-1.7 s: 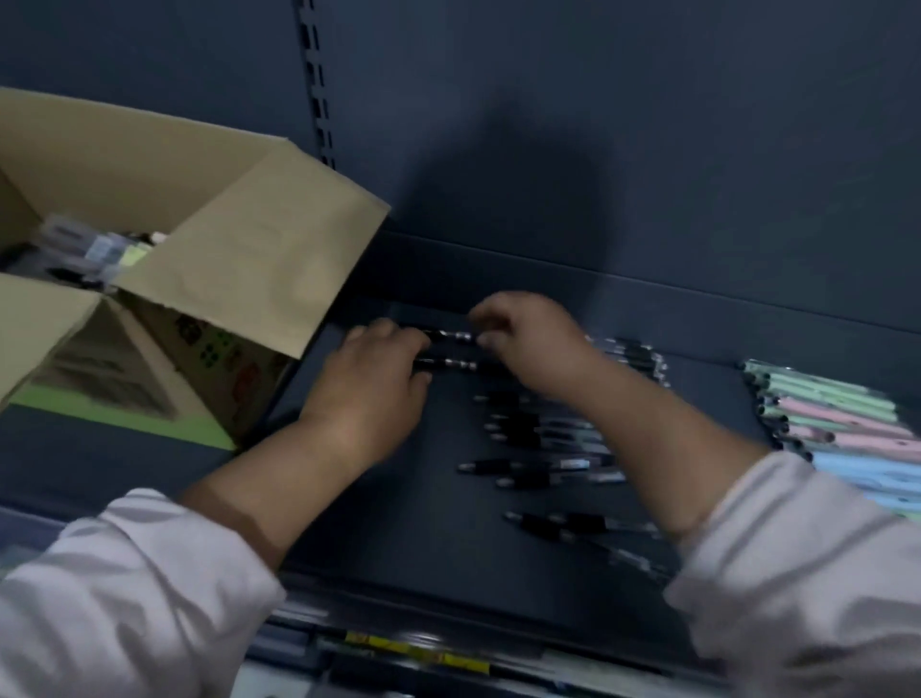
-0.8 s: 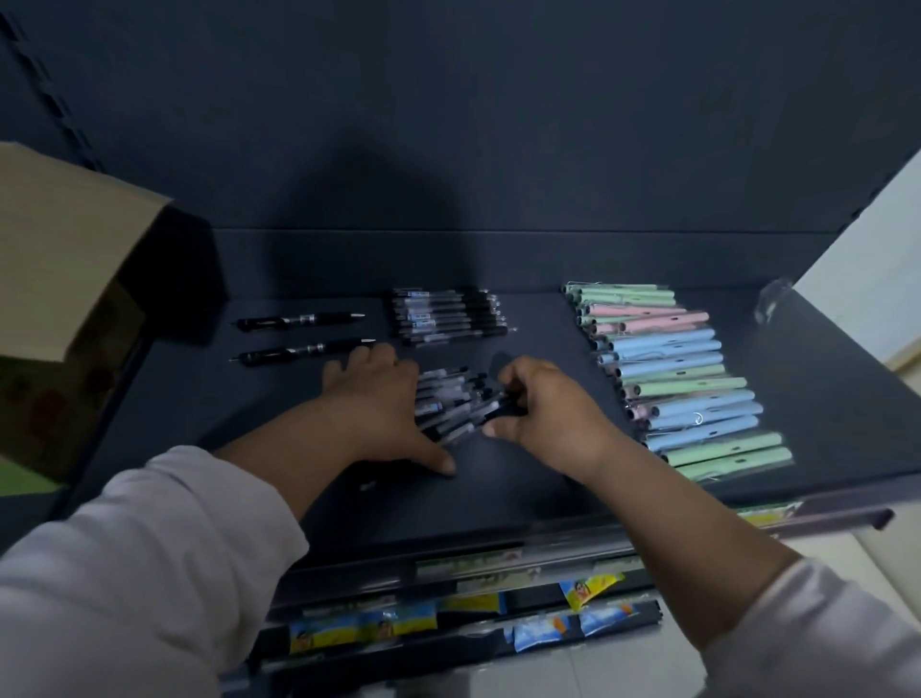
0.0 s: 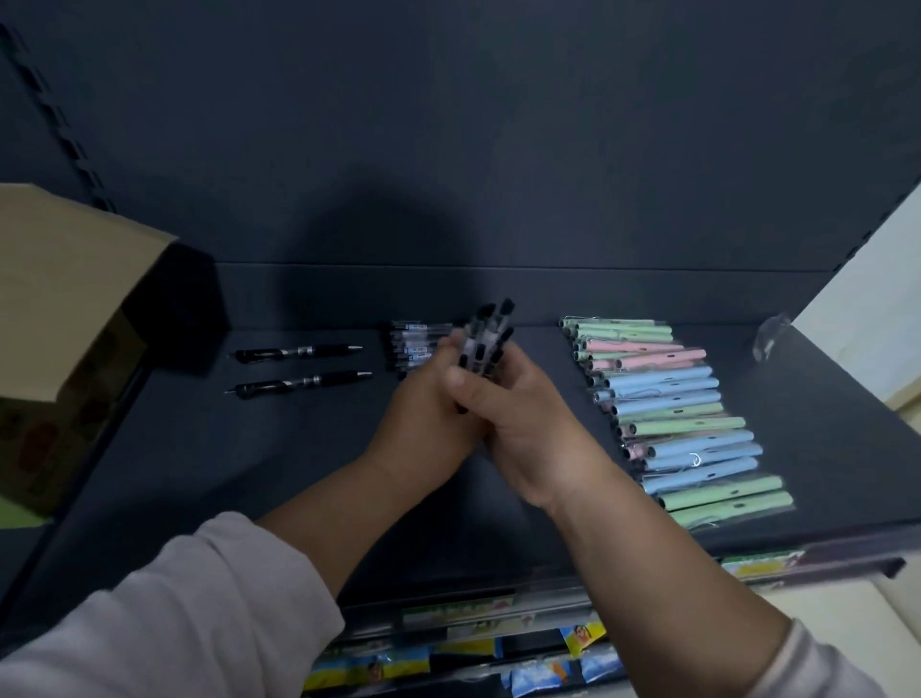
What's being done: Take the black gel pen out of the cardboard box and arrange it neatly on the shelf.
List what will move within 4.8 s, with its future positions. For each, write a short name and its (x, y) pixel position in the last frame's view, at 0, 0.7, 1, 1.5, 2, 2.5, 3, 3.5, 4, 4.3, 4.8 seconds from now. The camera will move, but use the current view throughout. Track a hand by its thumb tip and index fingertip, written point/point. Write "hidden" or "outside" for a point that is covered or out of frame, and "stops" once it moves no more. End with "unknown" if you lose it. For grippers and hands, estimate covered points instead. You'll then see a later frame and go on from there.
bunch of clear black gel pens: (481, 353) (467, 392) (465, 374) (491, 386) (450, 396) (458, 401) (447, 401) (442, 414) stops
left hand: (493, 390)/(500, 364) (502, 436)/(499, 412) (478, 446)/(457, 398) (398, 437)/(369, 362) (403, 431)/(369, 362) (454, 433)/(425, 359) (459, 424)/(423, 353) (362, 276)/(320, 158) outside outside outside
right hand: (444, 381)/(447, 348) (446, 372)/(433, 347) (445, 369)/(447, 336) (460, 394)/(460, 377) (404, 418)/(437, 369) (466, 408)/(497, 358) (461, 384)/(474, 339) (372, 255)/(372, 195) outside outside outside

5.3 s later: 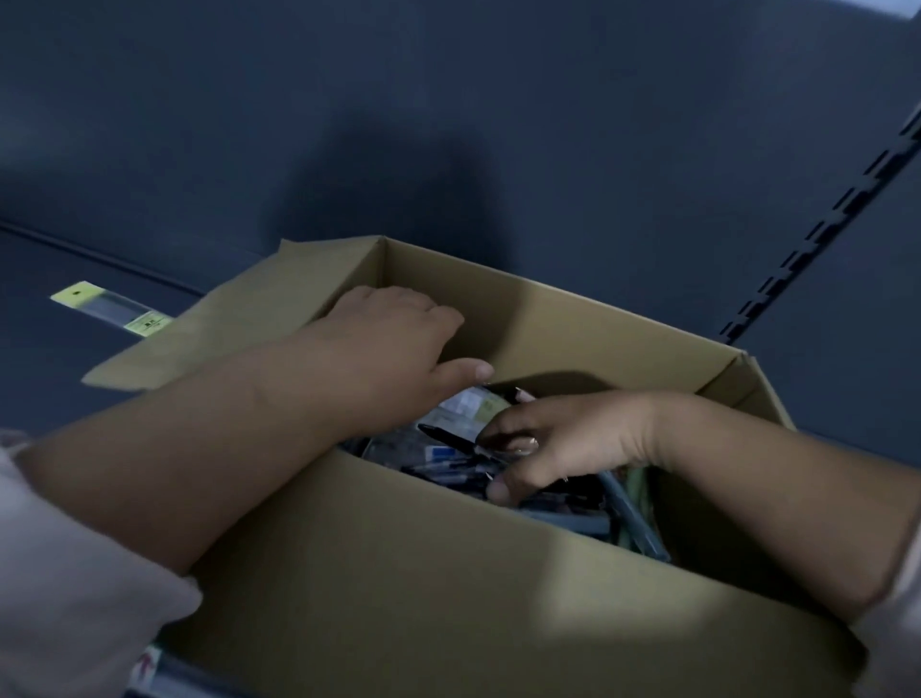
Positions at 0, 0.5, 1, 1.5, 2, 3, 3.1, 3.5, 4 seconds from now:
small bunch of black gel pens: hidden hidden (497, 440) (531, 279) (722, 175) outside outside outside outside
pastel green pen: hidden (526, 495) (560, 485) (621, 379) (850, 365) outside outside outside outside
pastel blue pen: hidden (506, 443) (527, 434) (628, 357) (836, 325) outside outside outside outside
left hand: (494, 366)/(462, 321) (504, 372)/(470, 333) (502, 369)/(462, 341) (497, 264)/(472, 178) (795, 196)/(750, 223) outside outside outside outside
right hand: (482, 491)/(469, 433) (495, 514)/(477, 415) (514, 479)/(505, 451) (560, 359)/(573, 343) (728, 310)/(729, 284) outside outside outside outside

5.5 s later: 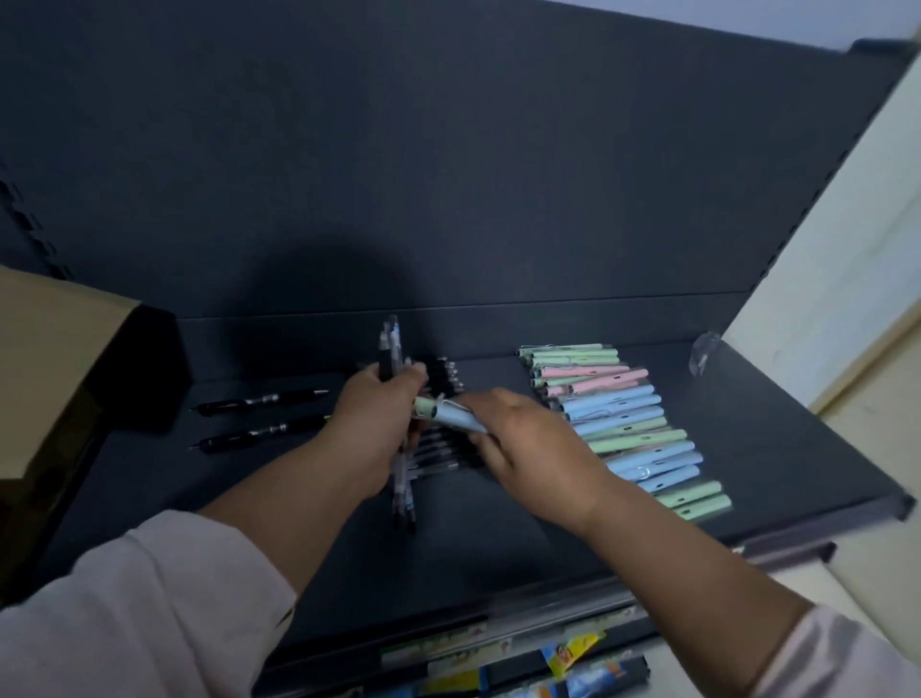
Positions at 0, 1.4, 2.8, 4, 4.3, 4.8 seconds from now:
small bunch of black gel pens: (399, 425) (568, 449) (238, 462) (397, 500) (465, 497) (470, 502)
pastel green pen: (453, 417) hidden (630, 432) stops
pastel blue pen: (468, 420) hidden (635, 428) stops
left hand: (422, 359)/(425, 373) (544, 400)/(556, 416) (227, 420)/(252, 412) (387, 496)/(412, 463) (495, 505)/(447, 455) (458, 525)/(387, 449)
right hand: (475, 429)/(448, 394) (522, 356)/(514, 347) (293, 449)/(303, 442) (501, 355)/(484, 355) (492, 419)/(478, 414) (467, 491)/(457, 427)

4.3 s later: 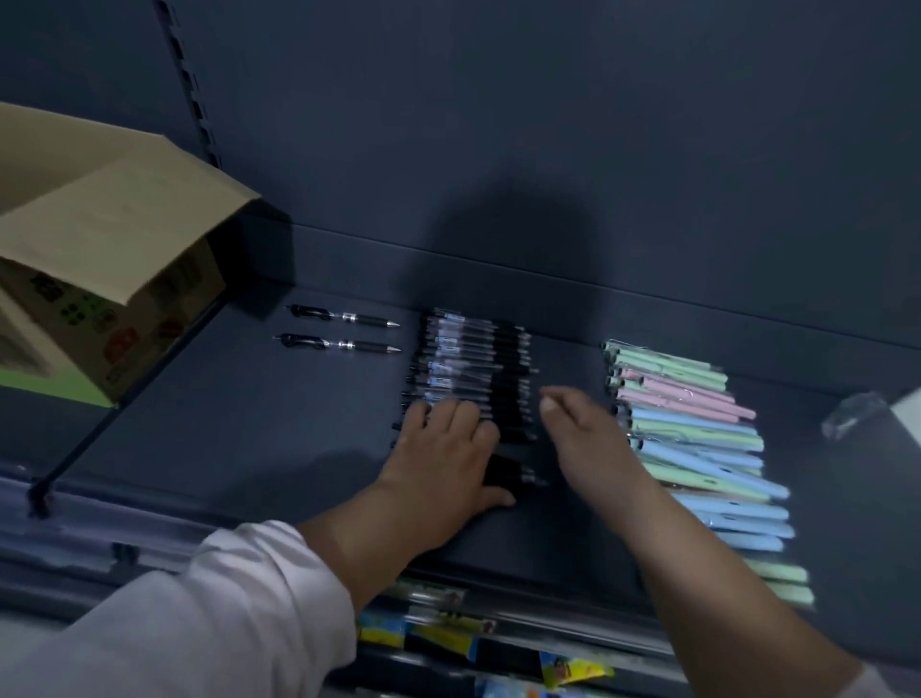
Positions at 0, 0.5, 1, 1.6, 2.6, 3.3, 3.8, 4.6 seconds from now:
small bunch of black gel pens: (482, 463) (483, 469) (480, 458) (456, 475) hidden hidden hidden hidden
pastel pink pen: hidden hidden hidden hidden hidden (92, 231) (61, 224) outside
pastel blue pen: hidden hidden hidden hidden hidden (94, 258) (71, 246) outside
left hand: (516, 486)/(485, 420) (471, 490)/(428, 394) (470, 470)/(438, 390) (274, 250)/(225, 105) outside outside outside outside
right hand: (541, 399)/(529, 390) (492, 462)/(504, 396) (461, 415)/(464, 364) (316, 235)/(315, 156) outside/(37, 189) (54, 303)/(128, 289) (67, 264)/(85, 250) outside

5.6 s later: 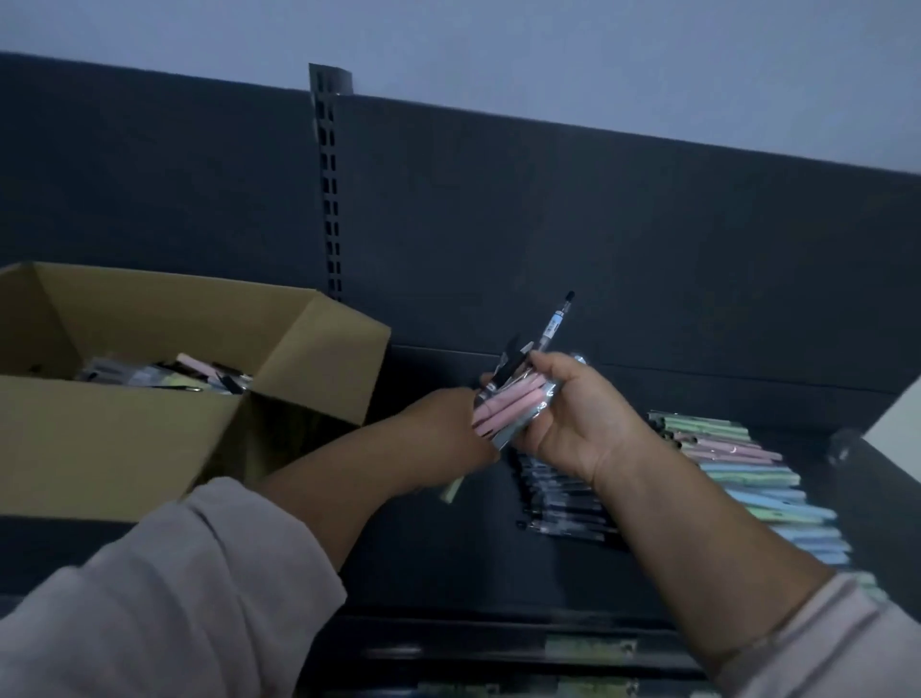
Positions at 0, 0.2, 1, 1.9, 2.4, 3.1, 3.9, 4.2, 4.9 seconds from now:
black gel pen with silver band: (504, 374) (525, 409) hidden hidden (506, 370) (586, 381) (663, 393) (683, 413) (716, 398)
clear black gel pen: (547, 334) (578, 376) hidden hidden hidden hidden hidden hidden hidden
pastel pink pen: (497, 404) (505, 438) (472, 464) (470, 418) (485, 401) (667, 385) (681, 404) (703, 419) (762, 428)
pastel pink pen: (504, 417) (502, 454) (471, 477) (467, 455) (489, 443) (662, 432) (752, 454) stops
pastel green pen: (460, 475) (467, 478) (488, 488) (502, 438) (530, 433) (762, 389) (788, 431) (732, 467) (742, 471)
pastel blue pen: (522, 420) (537, 451) (535, 473) (541, 442) (519, 417) (775, 400) (796, 423) (734, 449) (741, 436)
left hand: (497, 449)/(484, 435) (500, 484)/(480, 476) (497, 509)/(492, 496) (508, 449)/(508, 438) (526, 436)/(520, 425) (709, 410)/(699, 422) (699, 400)/(711, 419) (719, 389)/(723, 430) (757, 415)/(763, 424)
right hand: (519, 357)/(497, 369) (550, 392)/(537, 400) (580, 442)/(564, 435) (542, 473)/(539, 448) (513, 450)/(503, 447) (738, 418)/(741, 415) (794, 448)/(825, 458) (745, 467)/(727, 438) (759, 409)/(754, 414)

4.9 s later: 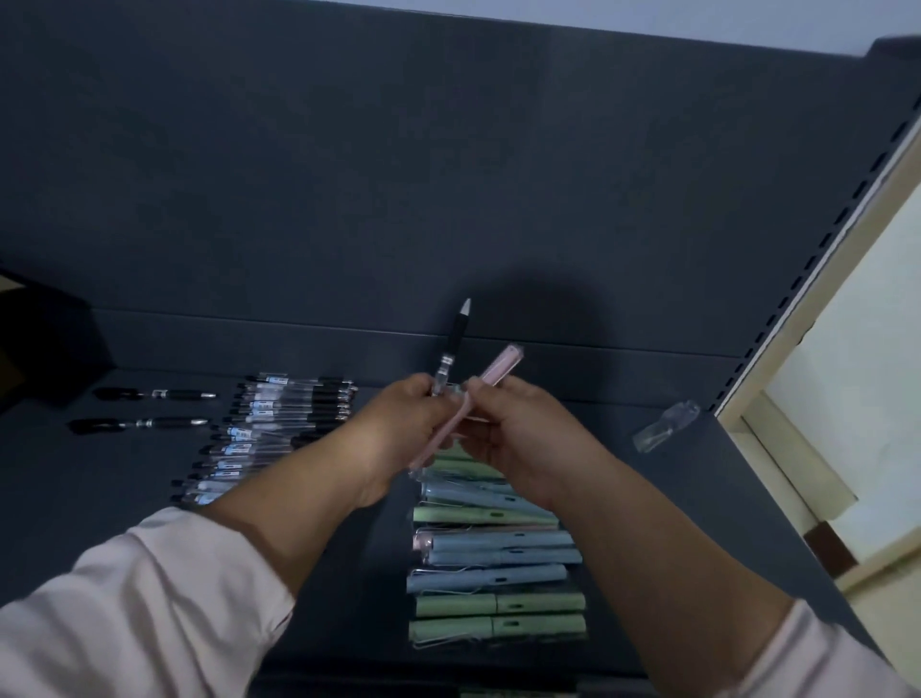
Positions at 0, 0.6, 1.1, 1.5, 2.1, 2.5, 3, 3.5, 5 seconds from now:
black gel pen with silver band: (446, 367) (388, 403) (236, 442) (121, 441) stops
pastel pink pen: (468, 406) (469, 420) (494, 424) (494, 424) (494, 424) (494, 424) (494, 424) (494, 424) hidden
pastel blue pen: (481, 414) (474, 399) (474, 399) (474, 399) (474, 399) (502, 399) (484, 393) (474, 394) hidden
left hand: (460, 390)/(461, 401) (371, 414)/(379, 421) (181, 450)/(192, 441) (35, 457)/(28, 411) (280, 416)/(278, 356) (449, 412)/(457, 410) (463, 408)/(432, 370) (446, 400)/(424, 369) (274, 421)/(253, 334)
right hand: (463, 382)/(456, 388) (458, 424)/(461, 398) (260, 441)/(261, 442) (154, 430)/(148, 429) (355, 403)/(361, 389) (547, 413)/(561, 402) (517, 406)/(505, 387) (535, 416)/(497, 405) (345, 408)/(366, 342)

